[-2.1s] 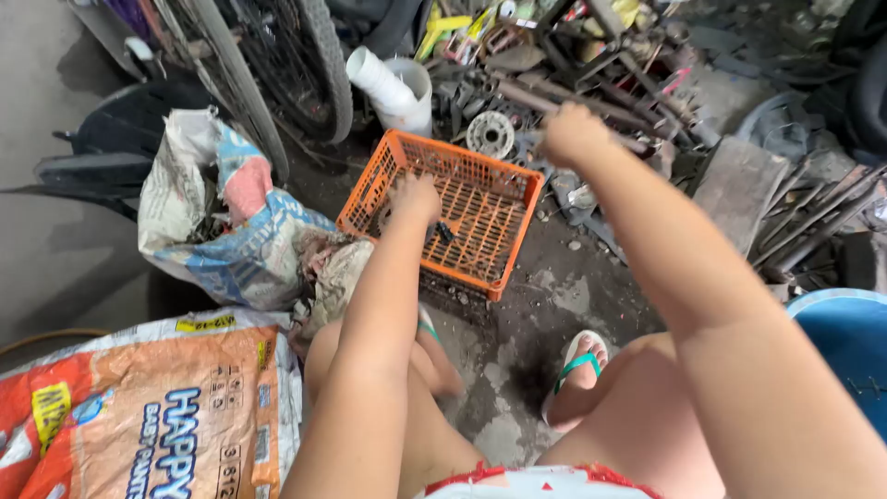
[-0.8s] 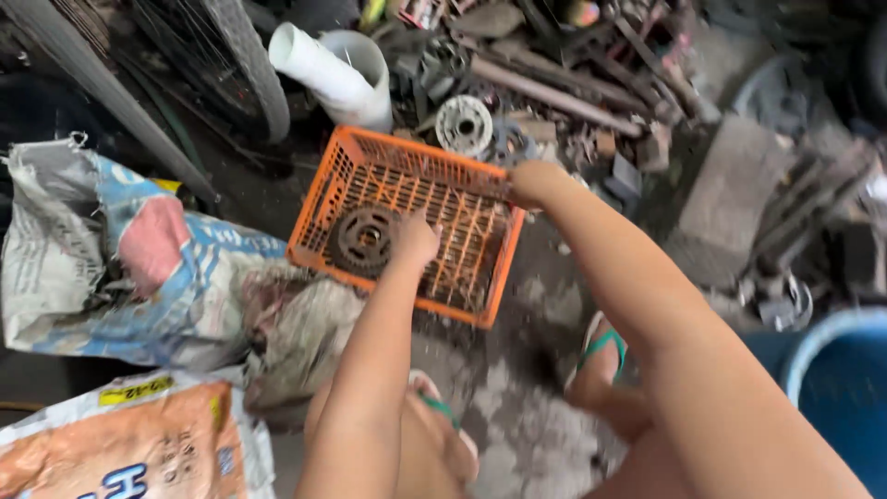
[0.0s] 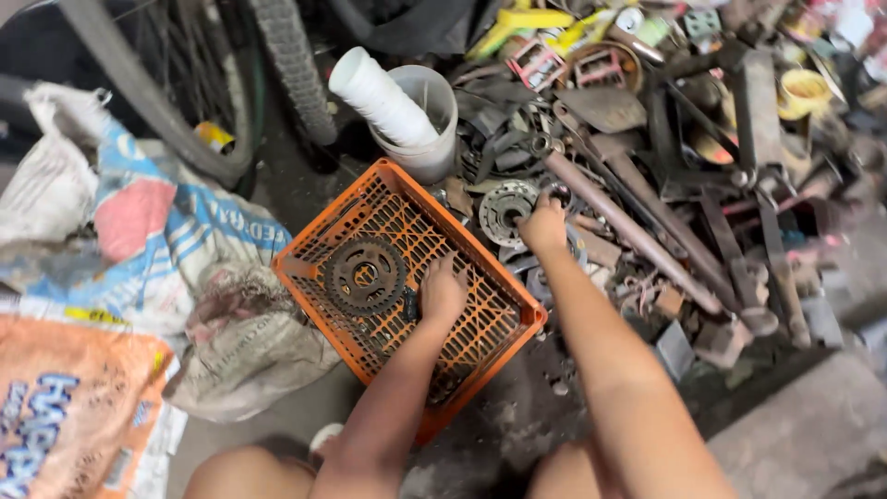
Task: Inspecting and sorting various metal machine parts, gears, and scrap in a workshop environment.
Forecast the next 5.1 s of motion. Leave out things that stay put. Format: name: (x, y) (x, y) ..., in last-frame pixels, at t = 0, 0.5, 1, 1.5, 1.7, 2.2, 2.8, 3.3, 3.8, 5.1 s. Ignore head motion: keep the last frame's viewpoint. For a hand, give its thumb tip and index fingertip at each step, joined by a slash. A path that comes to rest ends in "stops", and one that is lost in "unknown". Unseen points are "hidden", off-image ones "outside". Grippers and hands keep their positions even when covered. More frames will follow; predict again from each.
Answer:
silver round clutch hub: (510, 213) (523, 210) (456, 240) (404, 272) (404, 260) (414, 234) (409, 218) (405, 231) hidden (397, 223)
bicycle chainring with crank arm: (539, 275) (539, 275) (539, 275) (539, 275) (539, 275) (539, 275) (560, 266) (557, 241) (399, 294) (355, 271)
left hand: (463, 271)/(451, 251) (450, 290)/(433, 273) (376, 282)/(368, 273) (370, 209)/(356, 201) (420, 226)/(400, 246) (418, 218)/(388, 234) (399, 214)/(389, 231) (410, 214)/(391, 218) (408, 243)/(386, 199) (345, 268)/(329, 275)
right hand: (515, 221)/(546, 190) (518, 178)/(534, 170) (489, 190)/(480, 201) (445, 250)/(442, 254) (444, 245)/(437, 251) (540, 220)/(530, 235) (584, 263)/(602, 260) (604, 216)/(626, 216) (474, 232)/(486, 226) (391, 290)/(407, 278)

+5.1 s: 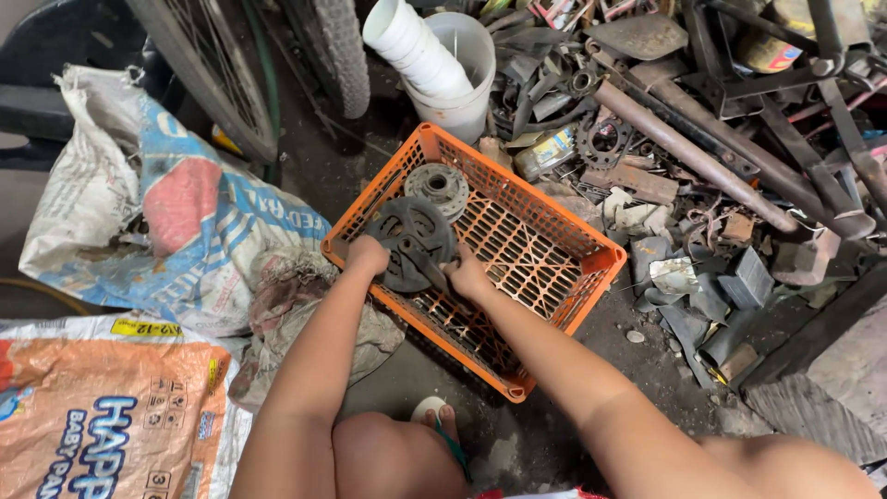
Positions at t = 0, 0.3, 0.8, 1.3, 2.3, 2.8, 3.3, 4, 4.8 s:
small dark sprocket: (604, 139) (604, 139) (604, 139) (592, 148) (412, 254) (424, 244) stops
plastic oil bottle with spout: (547, 152) (547, 152) (547, 152) (547, 152) (547, 152) (547, 152) (547, 152) (570, 162) (566, 155)
left hand: (388, 250)/(373, 260) (400, 262)/(380, 250) (479, 218)/(480, 174) (428, 212)/(414, 181) (383, 204)/(375, 204) (422, 201)/(410, 198) (501, 203)/(506, 178) (541, 215)/(538, 177) (536, 216)/(537, 177)
right hand: (442, 264)/(454, 250) (446, 265)/(460, 248) (555, 170)/(566, 156) (568, 173)/(587, 154) (424, 284)/(412, 268) (460, 263)/(448, 248) (558, 199)/(560, 191) (584, 159)/(581, 160) (553, 166)/(576, 177)

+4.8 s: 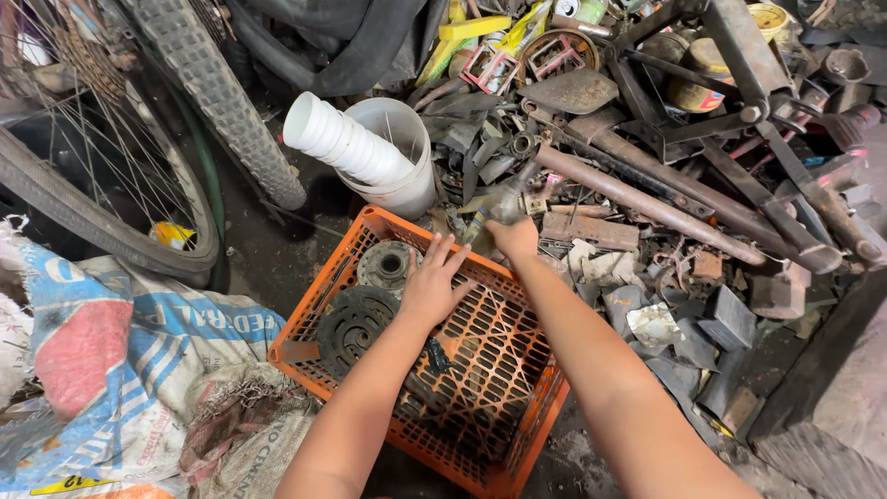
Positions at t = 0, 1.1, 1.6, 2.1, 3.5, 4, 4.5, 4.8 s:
plastic oil bottle with spout: (499, 211) (660, 245) outside outside outside stops
sledgehammer with pipe handle: (651, 205) (651, 205) (651, 205) (651, 205) (663, 221) (663, 254) (666, 278) (660, 265)
left hand: (474, 287)/(467, 246) (507, 276)/(503, 236) (669, 325)/(679, 287) (696, 309)/(706, 277) (586, 285)/(568, 283) (590, 278)/(564, 252) (593, 276)/(577, 258) (588, 280)/(570, 246)
right hand: (489, 223)/(517, 227) (642, 252)/(685, 236) (874, 329)/outside outside (628, 213)/(627, 184) (634, 253)/(627, 234) (633, 282)/(622, 262) (634, 266)/(628, 248)

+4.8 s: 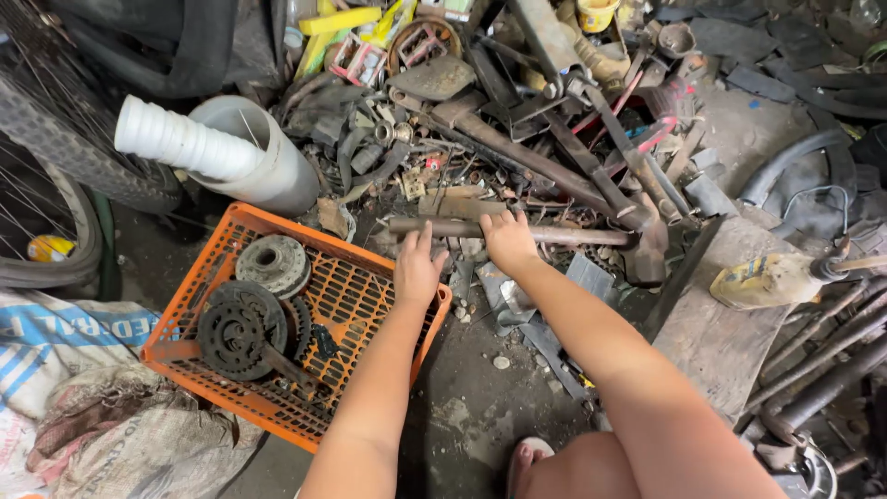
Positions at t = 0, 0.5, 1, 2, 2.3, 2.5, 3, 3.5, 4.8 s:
sledgehammer with pipe handle: (516, 231) (520, 224) (512, 222) (512, 222) (512, 222) (512, 222) (512, 222) (513, 217) (527, 248)
rusty axe with metal handle: (534, 162) (534, 162) (536, 161) (491, 147) (476, 159) (479, 197) (485, 220) (724, 192) (685, 279)
left hand: (446, 253)/(427, 222) (447, 259)/(432, 221) (451, 244)/(430, 223) (446, 241)/(427, 220) (447, 241)/(428, 228) (442, 235)/(427, 241) (448, 242)/(433, 241) (470, 228)/(461, 194) (496, 262)/(476, 238)
right hand: (492, 235)/(487, 219) (488, 228)/(501, 209) (559, 192)/(565, 163) (520, 216)/(543, 195) (517, 225)/(538, 197) (534, 247)/(555, 219) (533, 268)/(552, 240) (658, 227)/(683, 235) (642, 274)/(665, 290)

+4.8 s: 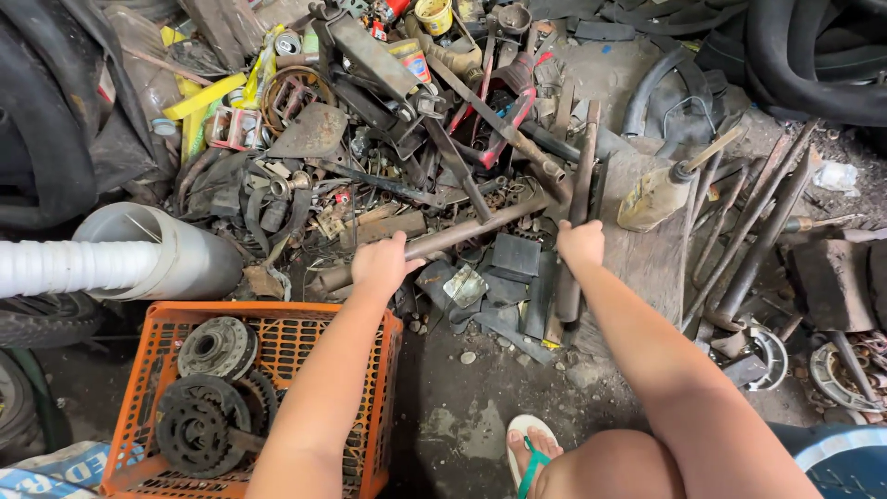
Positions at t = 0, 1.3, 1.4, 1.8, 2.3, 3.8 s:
sledgehammer with pipe handle: (437, 241) (537, 277) (549, 294) (584, 288) (558, 301) (558, 301)
rusty axe with metal handle: (578, 215) (581, 178) stops
dark brown toothed sprocket: hidden (523, 205) (523, 205) (523, 205) (523, 205) (505, 206)
left hand: (423, 264)/(396, 249) (542, 340)/(517, 337) (563, 337)/(537, 337) (610, 325)/(576, 326) (521, 257)/(512, 250) (474, 237)/(456, 214)
right hand: (563, 221)/(590, 228) (533, 247)/(563, 246) (545, 245)/(580, 235) (567, 241)/(591, 231) (549, 232)/(546, 226) (515, 204)/(523, 198)

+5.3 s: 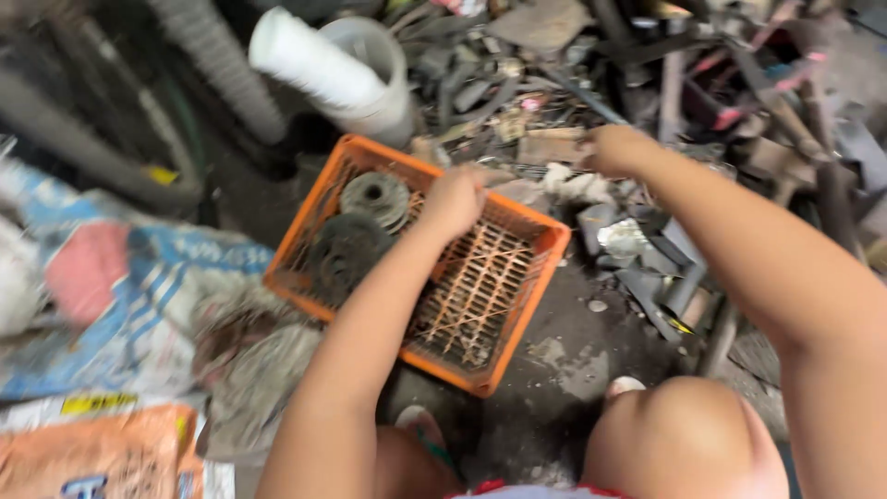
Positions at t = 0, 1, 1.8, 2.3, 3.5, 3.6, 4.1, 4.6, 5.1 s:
rusty tan sprocket: hidden hidden (740, 175) (625, 205) (571, 171) stops
dark flat metal bar: hidden hidden hidden hidden (706, 187) (701, 176) (608, 210) (584, 232) (584, 232)
left hand: (484, 188)/(490, 171) (607, 214)/(612, 198) (618, 202)/(613, 189) (601, 186)/(594, 184) (546, 162)/(541, 161) stops
right hand: (583, 168)/(580, 150) (669, 193)/(674, 191) (746, 187)/(758, 191) (657, 195)/(654, 200) (723, 207)/(732, 198) (713, 192)/(723, 188) (621, 227)/(618, 219) (649, 184)/(652, 186) (623, 179)/(656, 176)

